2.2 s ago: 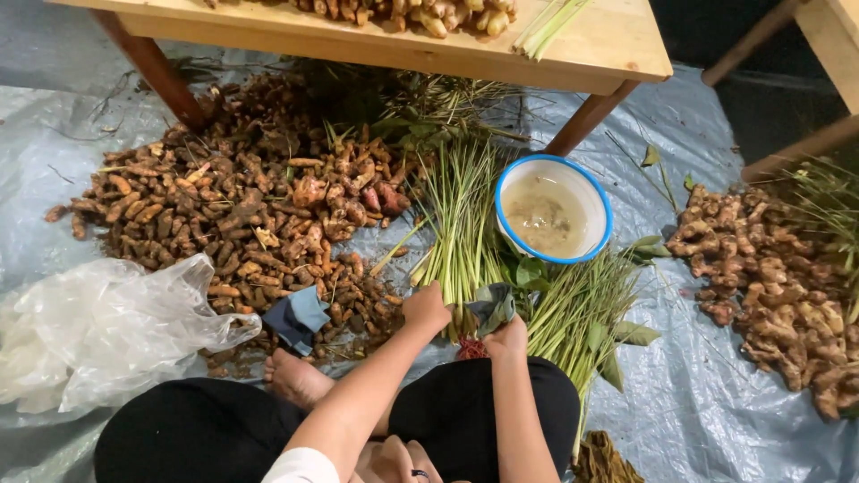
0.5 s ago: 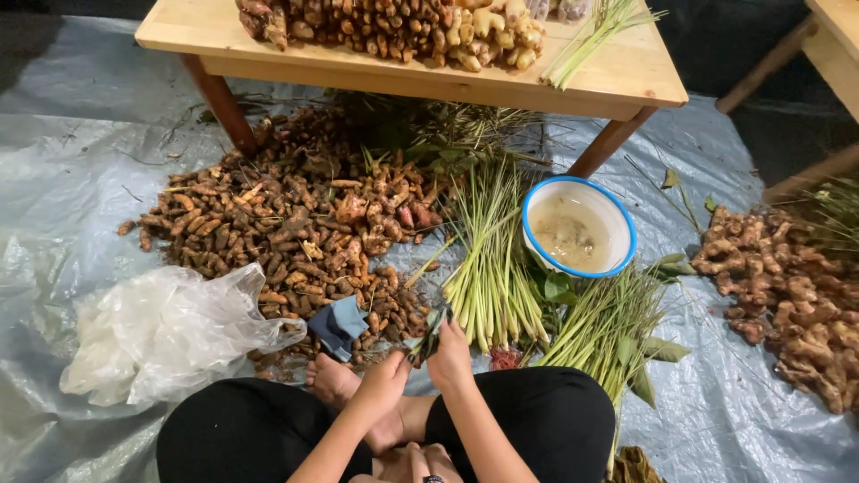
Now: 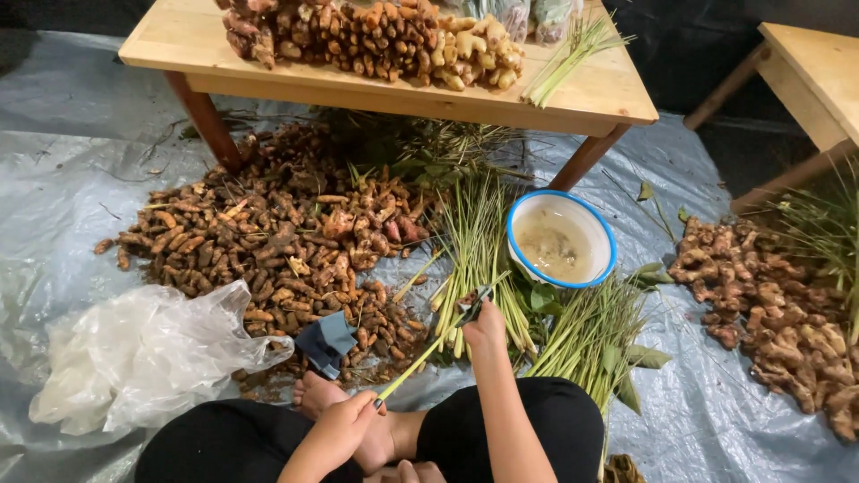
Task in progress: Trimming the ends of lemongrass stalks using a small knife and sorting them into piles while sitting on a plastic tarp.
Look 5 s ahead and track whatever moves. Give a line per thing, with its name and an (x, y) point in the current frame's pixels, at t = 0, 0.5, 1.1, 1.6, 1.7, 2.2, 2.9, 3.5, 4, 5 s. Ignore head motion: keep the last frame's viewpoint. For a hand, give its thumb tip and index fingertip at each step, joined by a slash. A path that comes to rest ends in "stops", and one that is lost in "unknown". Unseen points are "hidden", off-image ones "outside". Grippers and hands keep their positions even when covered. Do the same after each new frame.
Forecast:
lemongrass stalk: (454, 329) (417, 322) (449, 305) (457, 290) (456, 280) (415, 242) (317, 234) (318, 229) (352, 225) (414, 232)
dark grey-green cloth: (472, 306) (536, 290) (450, 304) (442, 320) (430, 333) (411, 344) (385, 371) (409, 363) (403, 370) (424, 324)
left hand: (370, 409)/(380, 412) (326, 426)/(341, 431) (390, 396)/(395, 386) (401, 393)/(410, 385) (404, 387)/(408, 389) (375, 321)/(392, 316) (361, 302)/(371, 304) (386, 329)/(395, 321) (387, 330)/(389, 311) (384, 345)/(396, 346)
right hand: (488, 295)/(480, 293) (547, 289)/(540, 283) (461, 286)/(449, 289) (453, 308)/(440, 313) (444, 320)/(430, 318) (422, 340)/(409, 325) (391, 379)/(383, 355) (413, 358)/(402, 358) (406, 365)/(396, 362) (439, 324)/(434, 305)

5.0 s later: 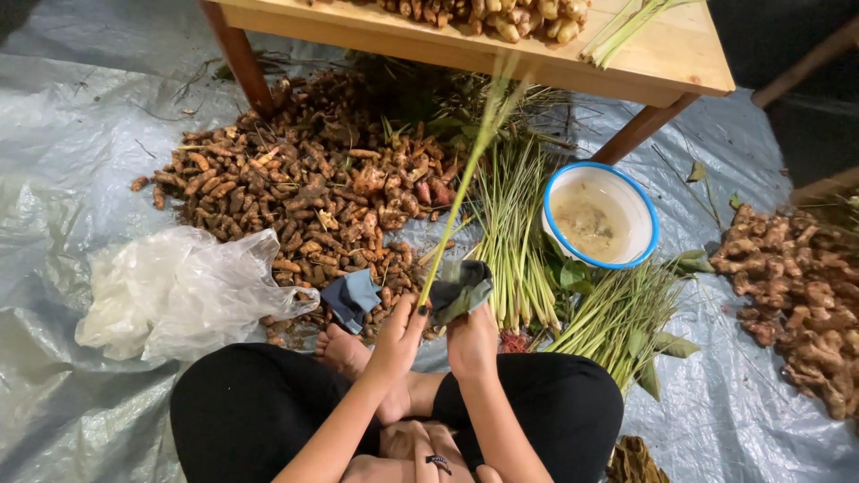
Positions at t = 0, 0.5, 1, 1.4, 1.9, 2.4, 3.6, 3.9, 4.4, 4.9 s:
lemongrass stalk: (460, 195) (486, 253) (459, 291) (441, 310) (456, 268) (482, 291) (342, 215) (314, 217) (374, 189) (319, 186)
dark grey-green cloth: (459, 290) (455, 300) (495, 270) (542, 255) (475, 289) (508, 269) (393, 355) (396, 365) (423, 353) (422, 349)
left hand: (421, 307)/(432, 309) (418, 342)/(424, 341) (368, 365)/(373, 380) (339, 376)/(339, 392) (388, 351)/(395, 363) (412, 389)/(420, 396) (382, 305)/(396, 303) (363, 291)/(375, 297) (411, 324)/(423, 309) (410, 321)/(413, 310)
right hand: (476, 292)/(471, 272) (464, 285)/(455, 282) (508, 256)/(498, 255) (561, 247)/(552, 240) (498, 286)/(482, 276) (523, 260)/(513, 256) (398, 356)/(391, 353) (405, 369)/(396, 365) (423, 352)/(415, 328) (422, 354)/(414, 336)

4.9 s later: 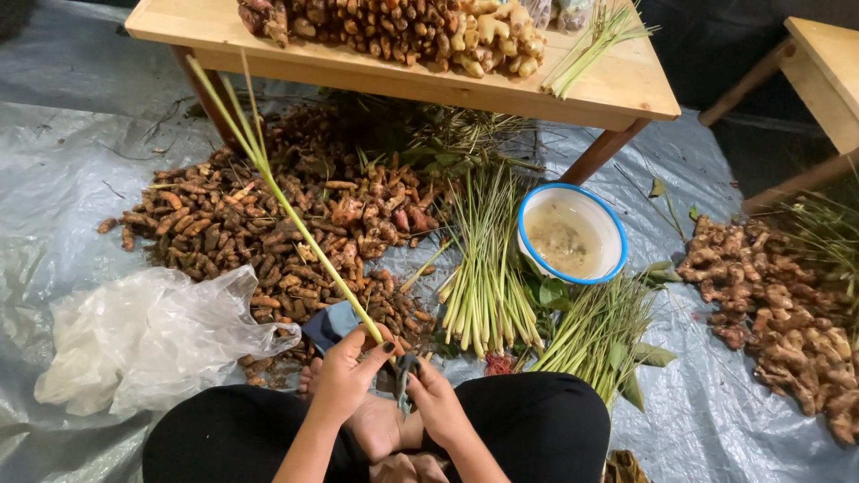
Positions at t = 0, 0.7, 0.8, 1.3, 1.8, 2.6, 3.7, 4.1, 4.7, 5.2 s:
lemongrass stalk: (294, 219) (295, 224) (274, 246) (365, 227) (415, 221) (459, 311) (410, 296) (460, 308) (468, 242) (342, 232)
dark grey-green cloth: (405, 376) (394, 374) (401, 371) (412, 383) (448, 342) (471, 308) (459, 317) (478, 290) (410, 349) (379, 380)
left hand: (391, 349)/(394, 337) (389, 350)/(385, 338) (389, 347)/(382, 338) (399, 349)/(412, 331) (402, 348)/(398, 341) (380, 389)/(387, 397) (332, 390)/(343, 397) (385, 405)/(398, 403) (401, 388)/(410, 383) (378, 333)/(391, 332)
right hand: (406, 380)/(396, 363) (401, 384)/(401, 379) (405, 381)/(404, 374) (414, 378)/(402, 370) (456, 350)/(442, 342) (481, 300)/(472, 296) (480, 303)/(464, 294) (489, 278)/(477, 277) (420, 350)/(408, 347) (383, 383)/(374, 374)

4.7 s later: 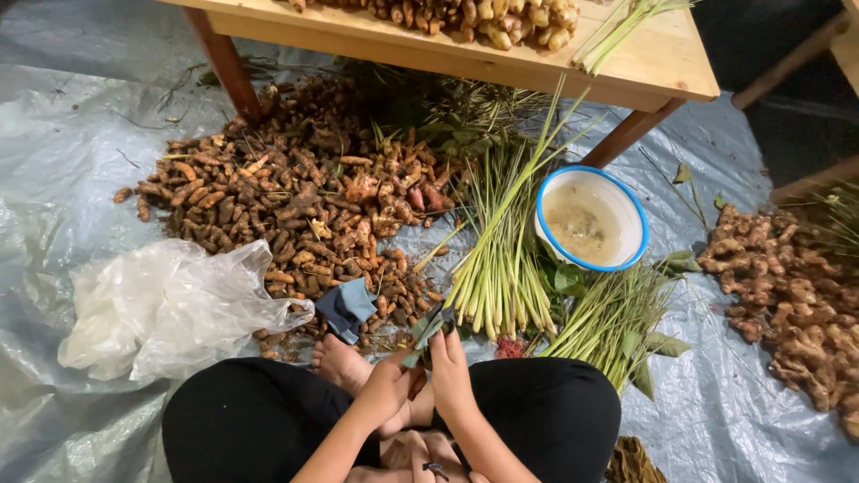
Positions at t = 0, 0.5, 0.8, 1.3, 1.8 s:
lemongrass stalk: (491, 228) (364, 213) (327, 213) (367, 189) (374, 200)
dark grey-green cloth: (428, 334) (397, 363) (399, 370) (428, 355) (448, 341)
left hand: (417, 372)/(426, 367) (398, 317)/(411, 317) (374, 305)/(391, 308) (410, 303)/(422, 301) (435, 310)/(444, 309)
right hand: (438, 335)/(426, 332) (401, 366)/(392, 358) (411, 379)/(396, 363) (429, 356)/(415, 349) (455, 335)/(442, 341)

